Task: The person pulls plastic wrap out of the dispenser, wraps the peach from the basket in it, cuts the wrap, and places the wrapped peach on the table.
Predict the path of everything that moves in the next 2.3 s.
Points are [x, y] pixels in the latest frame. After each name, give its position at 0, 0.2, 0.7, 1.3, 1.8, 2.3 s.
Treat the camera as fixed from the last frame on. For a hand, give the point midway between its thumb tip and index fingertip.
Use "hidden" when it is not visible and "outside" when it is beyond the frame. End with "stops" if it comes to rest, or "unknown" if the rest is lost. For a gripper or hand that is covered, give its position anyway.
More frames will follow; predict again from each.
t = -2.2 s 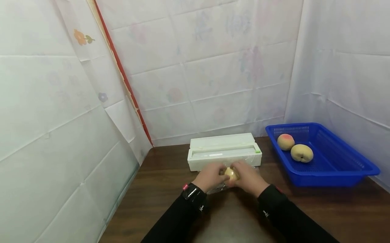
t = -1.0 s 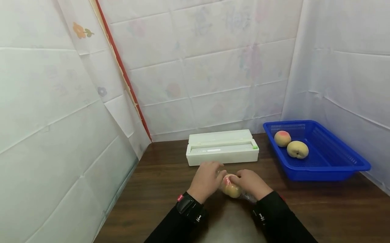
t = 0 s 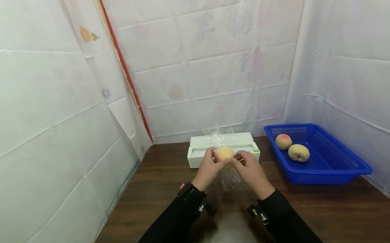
clear plastic wrap sheet: [225, 158] [223, 150] [225, 146] [221, 151] [223, 151] [223, 154]
left hand: [219, 153] [218, 148] [217, 145] [220, 148] [222, 150] [222, 151]
right hand: [227, 159] [229, 154] [227, 142] [220, 148] [223, 140] [219, 130]

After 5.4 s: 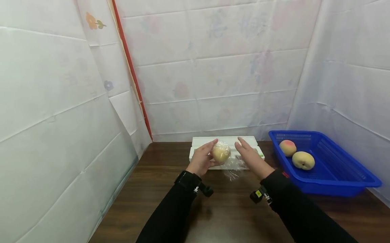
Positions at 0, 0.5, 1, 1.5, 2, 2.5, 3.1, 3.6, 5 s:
yellow-pink peach: [221, 153] [220, 151] [221, 152] [222, 152] [224, 151] [227, 151] [231, 151] [233, 155] [233, 160]
clear plastic wrap sheet: [228, 161] [226, 158] [226, 155] [227, 154] [227, 152] [228, 151] [233, 151] [233, 155] [233, 161]
left hand: [212, 142] [210, 142] [212, 144] [217, 146] [220, 146] [225, 150] [228, 149] [221, 140] [229, 147]
right hand: [231, 141] [229, 157] [232, 158] [229, 157] [228, 157] [225, 151] [226, 148] [233, 149] [234, 151]

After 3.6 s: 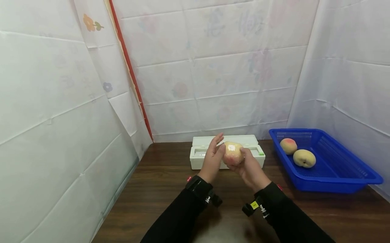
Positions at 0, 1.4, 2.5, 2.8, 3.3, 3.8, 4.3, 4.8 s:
left hand: [220, 139] [229, 146] [232, 144] [231, 146] [227, 145] [229, 148] [228, 147] [231, 152]
right hand: [232, 148] [234, 150] [232, 139] [234, 140] [234, 148] stops

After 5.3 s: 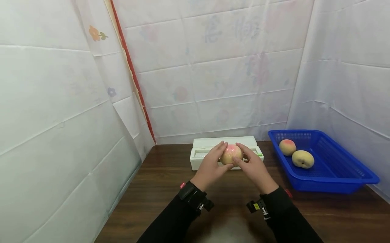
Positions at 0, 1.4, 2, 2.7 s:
yellow-pink peach: [232, 156] [232, 163] [232, 173] [234, 177]
clear plastic wrap sheet: [232, 156] [232, 163] [232, 173] [234, 177]
left hand: [226, 155] [225, 161] [227, 173] [227, 180]
right hand: [230, 150] [229, 160] [229, 171] [230, 177]

